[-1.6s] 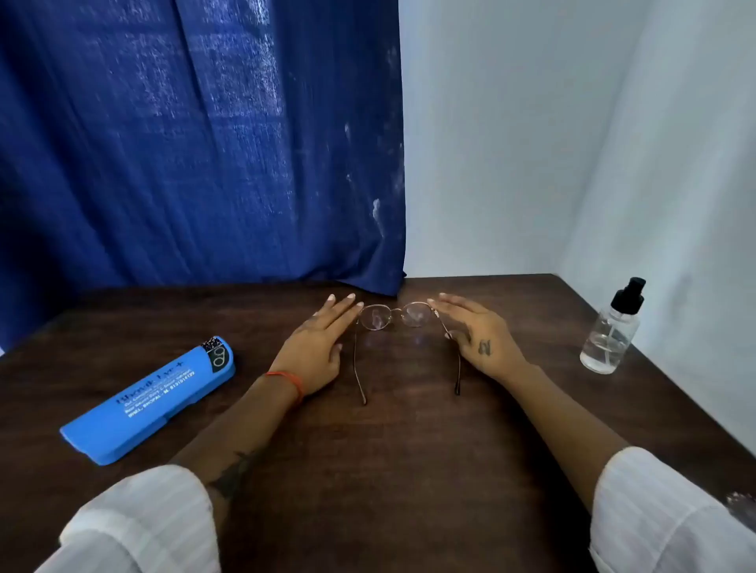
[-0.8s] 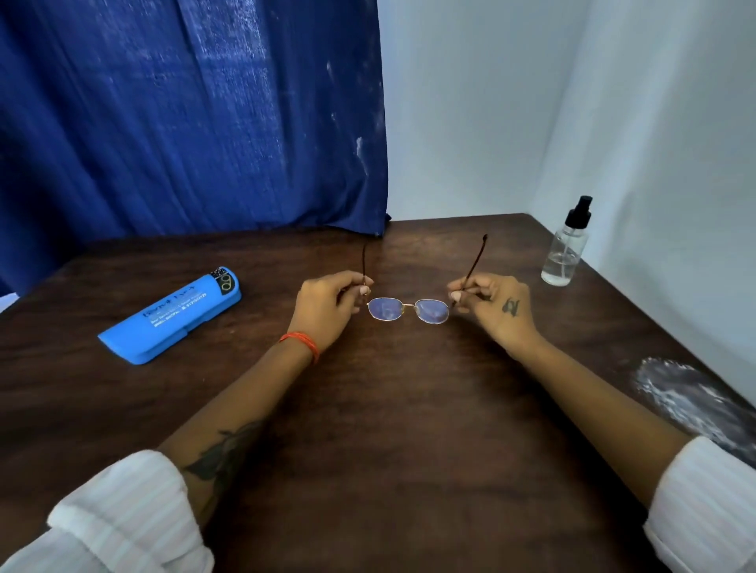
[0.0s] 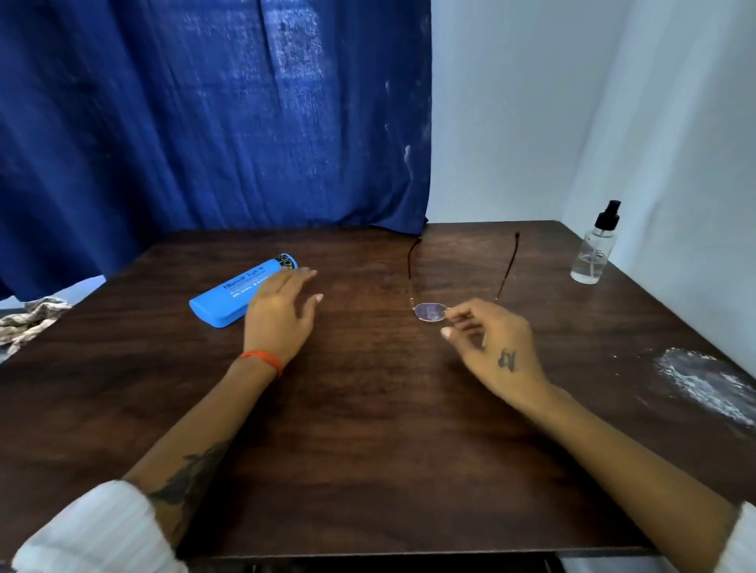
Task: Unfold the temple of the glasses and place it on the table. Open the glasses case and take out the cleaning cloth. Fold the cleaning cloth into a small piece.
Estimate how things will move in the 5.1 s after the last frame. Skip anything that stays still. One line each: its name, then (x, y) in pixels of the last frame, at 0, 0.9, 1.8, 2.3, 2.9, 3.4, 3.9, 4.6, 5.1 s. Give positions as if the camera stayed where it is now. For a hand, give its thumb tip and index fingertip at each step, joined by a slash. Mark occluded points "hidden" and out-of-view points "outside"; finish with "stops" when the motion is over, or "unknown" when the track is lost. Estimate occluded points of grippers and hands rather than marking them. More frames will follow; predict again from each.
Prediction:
blue plastic glasses case: (240, 292) (272, 303) (282, 317) stops
yellow cleaning cloth: hidden hidden (268, 327) (258, 329) (347, 338) (403, 378) (375, 379) (372, 389) (387, 390)
left hand: (317, 296)/(310, 271) (264, 325)/(244, 288) (265, 360)/(226, 272) (266, 356)/(230, 276) (269, 356)/(237, 282) (361, 364)/(360, 338) (355, 346)/(358, 351) (349, 354)/(342, 336) (342, 357)/(359, 362)
right hand: (443, 332)/(445, 319) (281, 310)/(271, 277) (271, 278)/(273, 280) (276, 315)/(272, 310) (337, 311)/(334, 308) (371, 354)/(364, 345) (358, 353)/(358, 327) (363, 352)/(367, 346) (399, 343)/(380, 350)

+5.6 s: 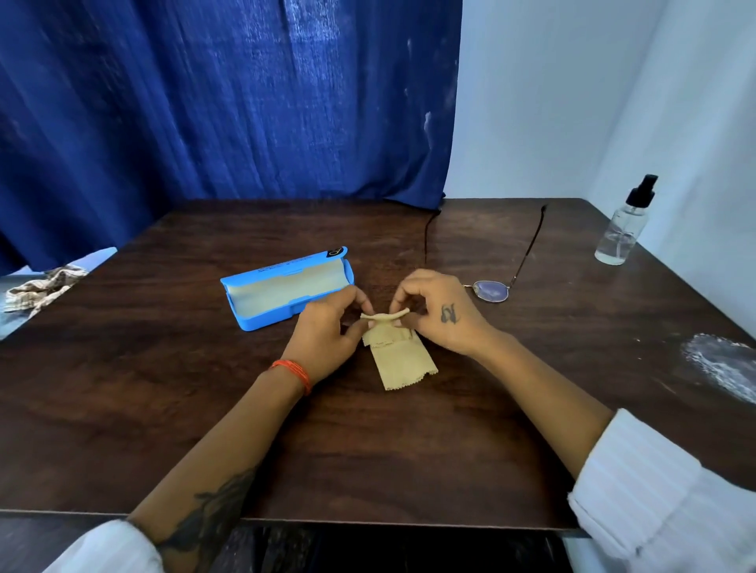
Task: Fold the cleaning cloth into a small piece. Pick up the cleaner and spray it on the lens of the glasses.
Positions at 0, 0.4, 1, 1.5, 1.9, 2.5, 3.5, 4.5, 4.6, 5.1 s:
thin metal-framed glasses: (469, 287) (469, 287) (469, 287) (469, 287) (469, 287) (476, 288) (445, 250) (444, 235) stops
yellow cleaning cloth: (398, 351) (423, 367) (423, 343) (441, 356) stops
clear spray bottle with black nozzle: (624, 225) (624, 225) (624, 225) (624, 225) (624, 225) (621, 217) (505, 290) (520, 286) (523, 285) (585, 246)
left hand: (371, 324)/(371, 315) (403, 352)/(406, 347) (396, 335)/(408, 327) (423, 318)/(437, 305) (439, 284)/(429, 228) (442, 287)/(444, 264) (412, 253)/(409, 239) (409, 240)/(405, 224) stops
right hand: (398, 323)/(392, 316) (434, 343)/(421, 350) (441, 328)/(426, 326) (485, 349)/(458, 348) (591, 241)/(598, 207) (604, 217)/(652, 172) (473, 279)/(505, 216) (496, 272)/(516, 219) (499, 269)/(522, 217) (558, 250)/(614, 193)

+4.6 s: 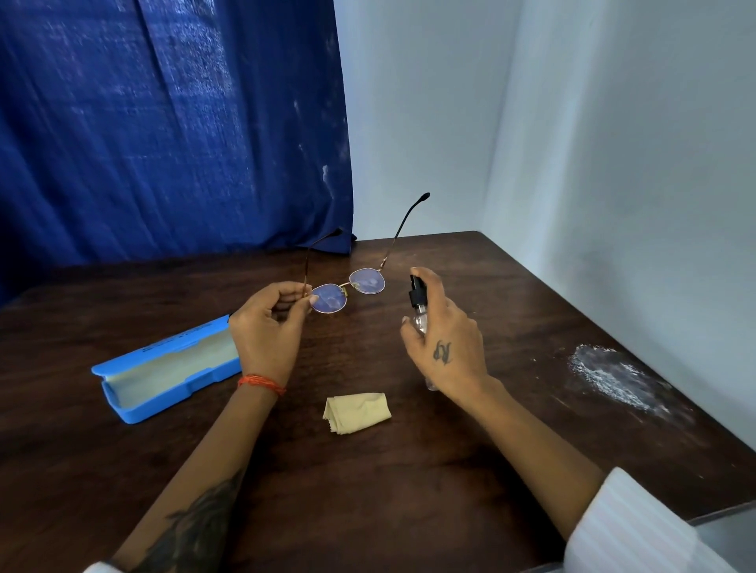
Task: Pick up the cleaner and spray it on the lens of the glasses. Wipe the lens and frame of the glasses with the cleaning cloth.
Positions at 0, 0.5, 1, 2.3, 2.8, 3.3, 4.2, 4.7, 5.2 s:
thin metal-framed glasses: (347, 287) (347, 290) (356, 309) (361, 338) (365, 331) (361, 334) (368, 348) (366, 334) (365, 347)
yellow cleaning cloth: (356, 412) (356, 412) (356, 412) (340, 345) (347, 329) (347, 336) (342, 347) (349, 334) (346, 352)
clear spray bottle with black nozzle: (425, 328) (474, 285) (476, 298) stops
left hand: (310, 296)/(306, 281) (312, 298)/(305, 283) (319, 311)/(313, 298) (326, 339)/(323, 328) (332, 333)/(328, 317) (324, 330)/(321, 317) (330, 343)/(330, 329) (326, 337)/(327, 323) (319, 337)/(320, 325)
right hand: (405, 314)/(416, 263) (455, 287)/(491, 234) (455, 292)/(503, 242) (345, 356)/(336, 338) (366, 339)/(348, 327) (374, 351)/(355, 342) (360, 361)/(343, 351) (375, 356)/(358, 343) (368, 364)/(351, 359)

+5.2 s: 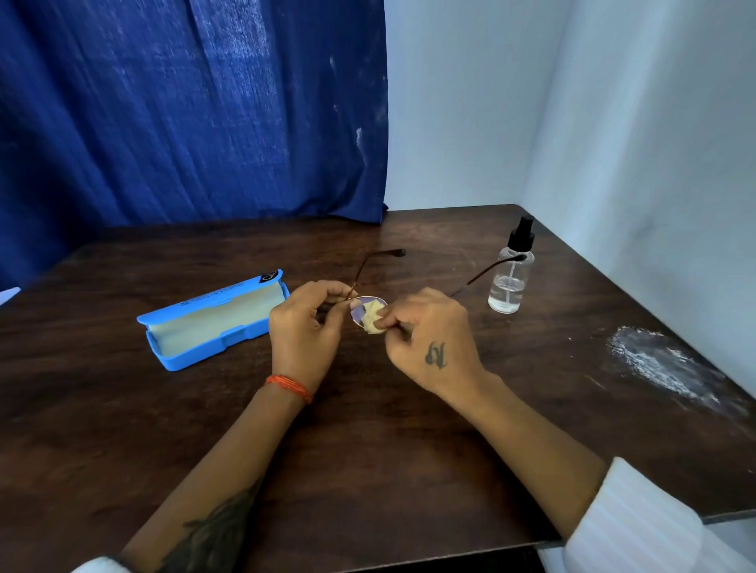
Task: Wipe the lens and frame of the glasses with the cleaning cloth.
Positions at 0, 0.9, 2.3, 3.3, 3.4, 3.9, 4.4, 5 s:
thin metal-framed glasses: (393, 310) (377, 298) (357, 308) (352, 310) (353, 309) (349, 297) (346, 302) (342, 304)
yellow cleaning cloth: (373, 317) (389, 305) (400, 296) (383, 319) (384, 317) (382, 305) (369, 301) (362, 304)
left hand: (347, 300)/(349, 288) (336, 291)/(333, 280) (368, 296)/(357, 284) (361, 298)/(346, 284) (363, 299)/(346, 283) (354, 294)/(351, 283) (351, 296)/(349, 283) (347, 297)/(344, 285)
right hand: (395, 330)/(378, 324) (422, 307)/(399, 303) (408, 292)/(412, 286) (394, 340)/(384, 326) (395, 337)/(387, 320) (393, 319)/(384, 308) (391, 320)/(371, 301) (389, 327)/(365, 314)

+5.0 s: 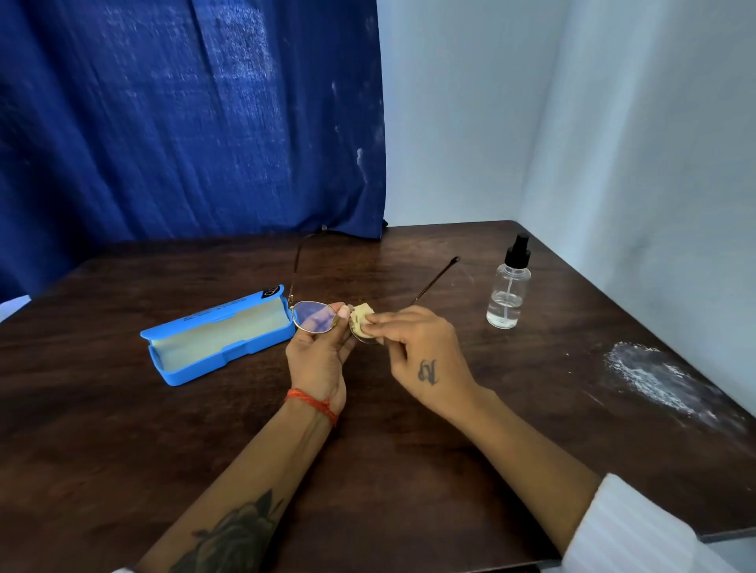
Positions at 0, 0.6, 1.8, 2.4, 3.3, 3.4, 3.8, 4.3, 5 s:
thin metal-framed glasses: (343, 319) (342, 318) (344, 318) (340, 317) (351, 312) (351, 312) (358, 316) (355, 309) (350, 301)
yellow cleaning cloth: (363, 320) (361, 320) (363, 316) (360, 322) (402, 304) (402, 300) (371, 317) (371, 339) (379, 329)
left hand: (347, 312)/(345, 300) (346, 311)/(343, 300) (347, 313)/(345, 301) (345, 312)/(342, 300) (352, 310)/(351, 306) (355, 310)/(351, 307) (353, 317)/(353, 315) (355, 310)/(352, 316) (352, 306)/(351, 307)
right hand: (389, 343)/(365, 329) (388, 343)/(365, 329) (382, 343)/(364, 319) (380, 347)/(366, 323) (403, 315)/(403, 293) (403, 311)/(403, 285) (394, 324)/(377, 308) (400, 349)/(383, 351) (399, 338)/(382, 331)

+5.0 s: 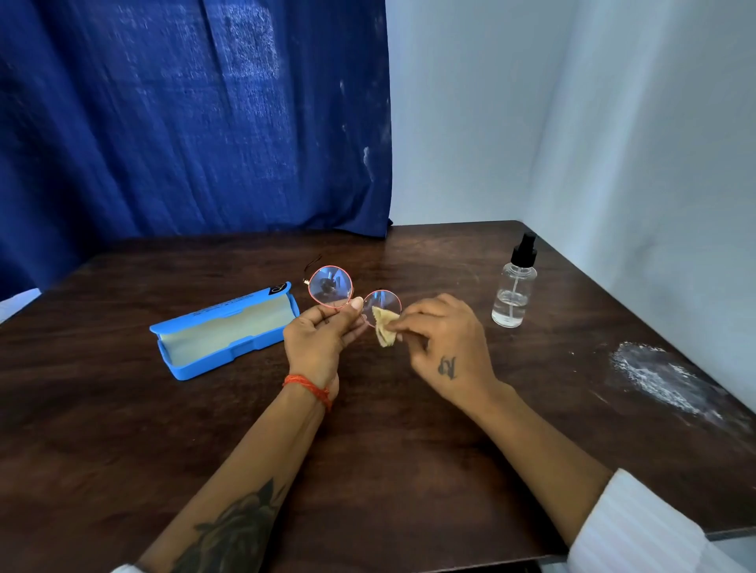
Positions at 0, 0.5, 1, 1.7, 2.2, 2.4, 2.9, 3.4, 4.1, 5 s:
thin metal-framed glasses: (357, 298) (359, 299) (360, 298) (358, 297) (362, 292) (373, 300) (376, 318) stops
yellow cleaning cloth: (385, 326) (374, 321) (375, 299) (379, 301) (412, 270) (362, 250) (377, 284) (366, 299) (371, 301) (376, 283)
left hand: (359, 302)/(358, 304) (359, 303)/(358, 303) (359, 303)/(360, 301) (358, 301)/(356, 299) (363, 297)/(360, 297) (372, 305)/(370, 304) (381, 320)/(376, 314) (372, 328)/(375, 310) (374, 328)/(371, 299) (382, 324)/(356, 280)
right hand: (405, 335)/(389, 328) (393, 327)/(379, 325) (391, 319)/(376, 307) (395, 327)/(376, 313) (433, 285)/(417, 269) (390, 265)/(372, 249) (405, 300)/(378, 293) (394, 313)/(369, 313) (399, 316)/(374, 314) (407, 289)/(386, 283)

